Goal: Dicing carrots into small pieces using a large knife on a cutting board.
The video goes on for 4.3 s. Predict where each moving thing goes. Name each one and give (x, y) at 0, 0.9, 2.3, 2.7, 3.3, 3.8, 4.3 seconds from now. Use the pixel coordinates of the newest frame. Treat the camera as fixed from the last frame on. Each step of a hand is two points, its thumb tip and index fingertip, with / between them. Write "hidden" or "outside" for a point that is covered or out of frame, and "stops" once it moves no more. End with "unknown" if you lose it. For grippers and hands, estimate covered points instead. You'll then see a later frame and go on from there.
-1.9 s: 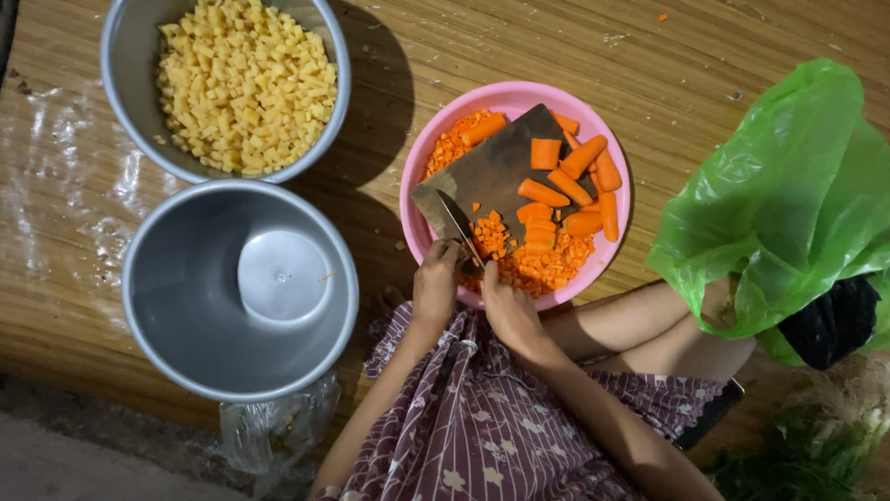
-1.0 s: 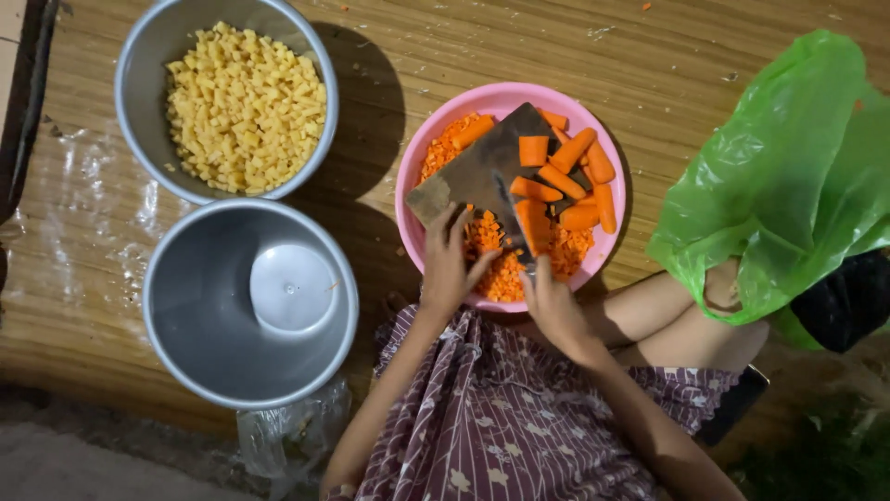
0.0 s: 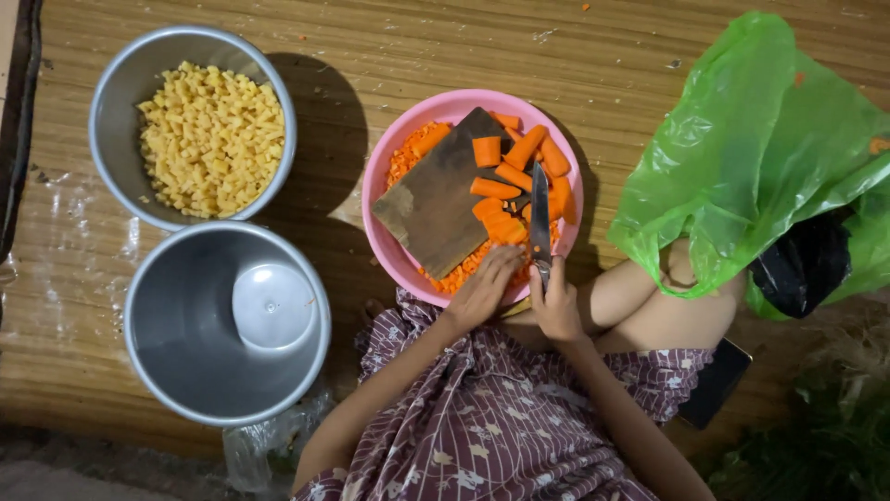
kitchen knife: (540, 223) (542, 224) (480, 237) (487, 232) (478, 237) (436, 231) (418, 225)
flat carrot slice: (509, 232) (509, 232) (509, 232) (509, 232) (451, 251) (430, 246) (436, 247)
flat carrot slice: (498, 223) hidden (422, 241) (416, 246) (435, 248) (418, 243) (417, 243)
left hand: (511, 274)/(521, 253) (488, 257)/(496, 224) (424, 254)/(415, 228) (421, 258)/(405, 238) (456, 273)/(427, 246) (431, 257)/(408, 233) (412, 248)/(403, 240)
right hand: (531, 273)/(547, 256) (533, 276)/(549, 258) (488, 284)/(498, 264) (491, 281)/(503, 262) (486, 284)/(497, 266) (457, 286)/(460, 265) (444, 284)/(448, 257)

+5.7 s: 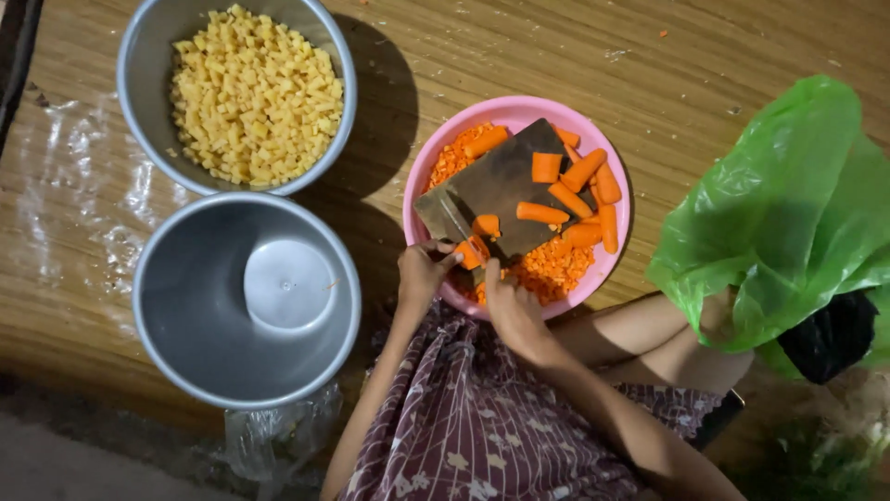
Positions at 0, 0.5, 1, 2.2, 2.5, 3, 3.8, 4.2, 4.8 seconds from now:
kitchen knife: (470, 234) (465, 238) (461, 238) (460, 246) (454, 234) (457, 246) (454, 241) (456, 251) (455, 248)
right hand: (481, 303)/(489, 272) (485, 298)/(485, 290) (486, 285)/(486, 272) (486, 296)/(486, 285) (478, 281)/(479, 269) (482, 300)/(482, 283) (481, 291)/(484, 273) (480, 306)/(482, 287) (480, 295)/(479, 291)

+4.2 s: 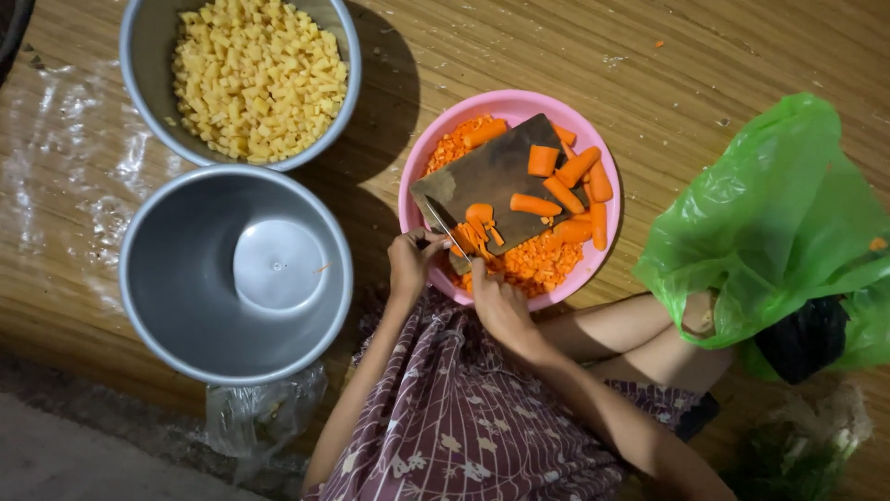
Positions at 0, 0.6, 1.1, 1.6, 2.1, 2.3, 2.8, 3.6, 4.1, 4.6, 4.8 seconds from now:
kitchen knife: (451, 234) (450, 231) (445, 230) (534, 236) (559, 260) (555, 264) (573, 254) (577, 254) (574, 253) stops
flat carrot slice: (464, 239) (465, 235) (467, 240) (474, 246) (480, 247) (482, 247) (487, 247) (493, 252) (486, 246) (485, 253) (487, 255)
left hand: (454, 240)/(449, 233) (455, 237)/(449, 232) (456, 240)/(450, 234) (468, 251)/(462, 248) (502, 264)/(505, 263) (510, 261)/(516, 262) (485, 255)/(487, 239) (514, 239)/(510, 234) (478, 277)/(497, 226) (478, 270)/(503, 233) (482, 272)/(495, 235)
right hand: (472, 289)/(474, 271) (472, 278)/(470, 274) (470, 266)/(471, 268) (525, 281)/(546, 258) (556, 307)/(572, 285) (556, 310)/(570, 290) (564, 302)/(576, 287) stops

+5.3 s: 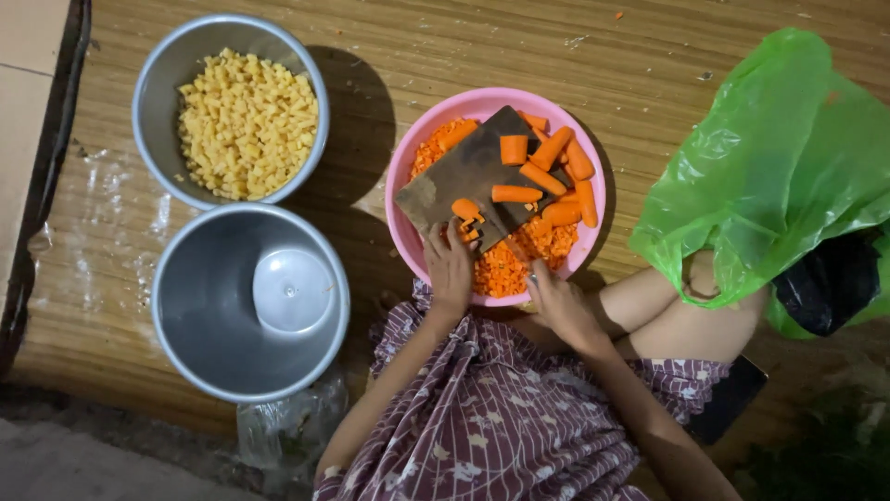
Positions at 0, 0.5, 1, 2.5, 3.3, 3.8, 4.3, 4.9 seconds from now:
kitchen knife: (515, 246) (494, 248) (489, 243) (479, 233) (456, 222) (445, 226) (446, 222) (437, 221)
flat carrot slice: (467, 232) (462, 235) (459, 236) (457, 239) (454, 235) (450, 234) stops
left hand: (480, 246)/(455, 221) (477, 251)/(448, 224) (476, 252)/(448, 225) (471, 261)/(434, 223) (463, 251)/(437, 226) (462, 255)/(450, 245) (457, 257)/(450, 244) (460, 254)/(439, 238)
right hand: (531, 308)/(533, 268) (520, 298)/(518, 275) (511, 297)/(512, 277) (501, 280)/(504, 260) (479, 277)/(483, 263) (475, 276)/(473, 263) (474, 265)/(473, 258) (471, 279)/(465, 256)

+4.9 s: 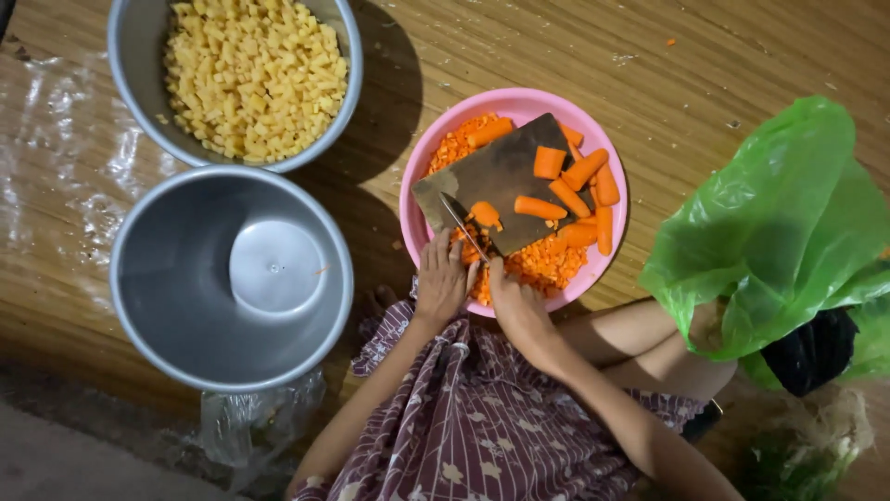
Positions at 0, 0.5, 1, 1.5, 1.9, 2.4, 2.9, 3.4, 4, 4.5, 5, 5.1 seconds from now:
kitchen knife: (467, 230) (464, 231) (464, 225) (463, 239) (460, 237) (459, 228) (457, 237) (450, 239) (454, 228) (489, 228) (503, 238) (503, 239)
left hand: (478, 264)/(460, 245) (466, 262)/(455, 253) (458, 262)/(446, 252) (472, 267)/(451, 247) (461, 264)/(451, 254) (460, 262)/(450, 248) (460, 264)/(448, 244) (454, 265)/(448, 255) (456, 258)/(449, 250) (463, 263)/(450, 244) (476, 265)/(460, 251) (476, 264)/(463, 246)
right hand: (496, 299)/(491, 272) (486, 288)/(483, 280) (488, 278)/(488, 258) (490, 306)/(486, 279) (487, 290)/(483, 281) (471, 272)/(485, 256) (471, 298)/(487, 278) (472, 289)/(480, 271) (472, 278)/(479, 258) (492, 277)/(509, 267) (502, 282)/(520, 275) (504, 284)/(521, 275)

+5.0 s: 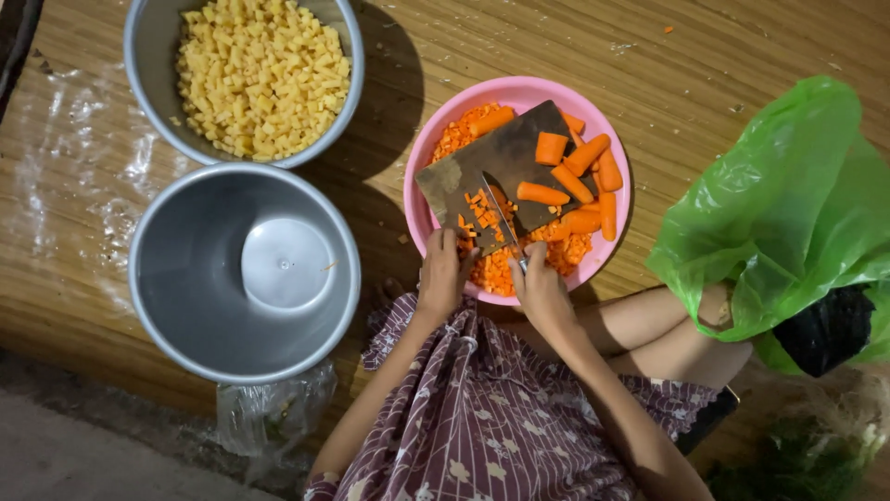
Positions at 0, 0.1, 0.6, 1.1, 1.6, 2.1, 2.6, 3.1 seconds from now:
kitchen knife: (505, 223) (505, 224) (490, 233) (484, 228) (497, 221) (565, 227) (483, 251) (507, 221)
left hand: (479, 251)/(463, 238) (479, 250)/(466, 233) (480, 244)/(474, 234) (472, 243)/(471, 242) (481, 246)/(476, 235) (502, 267)/(497, 256) (457, 252)/(450, 255) (479, 244)/(469, 246)
right hand: (505, 267)/(523, 259) (507, 269)/(524, 259) (498, 277)/(510, 266) (494, 281)/(502, 264) (510, 274)/(521, 252) (561, 282)/(576, 259) (500, 295)/(509, 279) (505, 271)/(515, 255)

